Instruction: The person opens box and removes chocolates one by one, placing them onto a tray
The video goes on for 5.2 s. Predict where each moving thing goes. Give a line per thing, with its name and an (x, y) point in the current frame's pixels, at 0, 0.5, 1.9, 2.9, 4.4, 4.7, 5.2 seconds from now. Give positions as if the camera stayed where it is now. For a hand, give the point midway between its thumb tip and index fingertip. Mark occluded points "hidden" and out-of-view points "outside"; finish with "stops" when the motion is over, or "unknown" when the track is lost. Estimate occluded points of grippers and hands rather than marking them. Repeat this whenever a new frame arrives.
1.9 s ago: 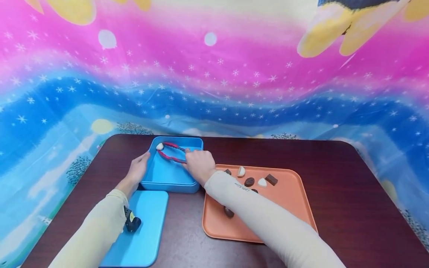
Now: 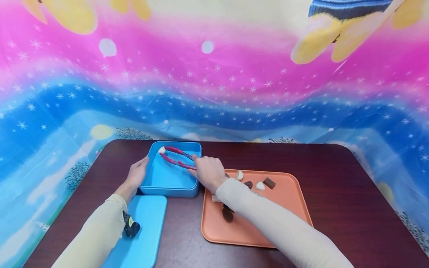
red and steel tongs: (187, 161) (187, 163) (204, 170) (229, 187) (281, 212) (288, 213) (302, 213)
white triangular chocolate: (162, 150) (160, 152) (174, 157) (195, 171) (243, 193) (250, 193) (262, 193)
right hand: (190, 164) (193, 167) (215, 178) (241, 195) (297, 223) (306, 225) (319, 225)

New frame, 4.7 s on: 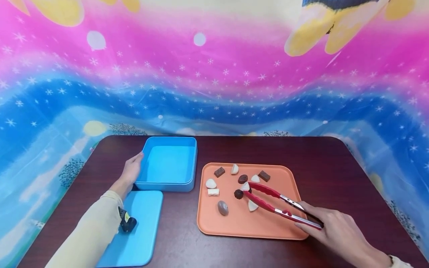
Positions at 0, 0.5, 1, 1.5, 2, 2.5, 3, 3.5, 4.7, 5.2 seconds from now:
red and steel tongs: (282, 205) (295, 205) (302, 209) (304, 211) (303, 211) (303, 211) (305, 210) (308, 206) (318, 192) (320, 186)
white triangular chocolate: (245, 187) (257, 187) (264, 191) stops
right hand: (299, 216) (312, 216) (321, 221) (324, 222) (323, 223) (323, 222) (324, 219) (326, 217) (330, 204) (332, 195)

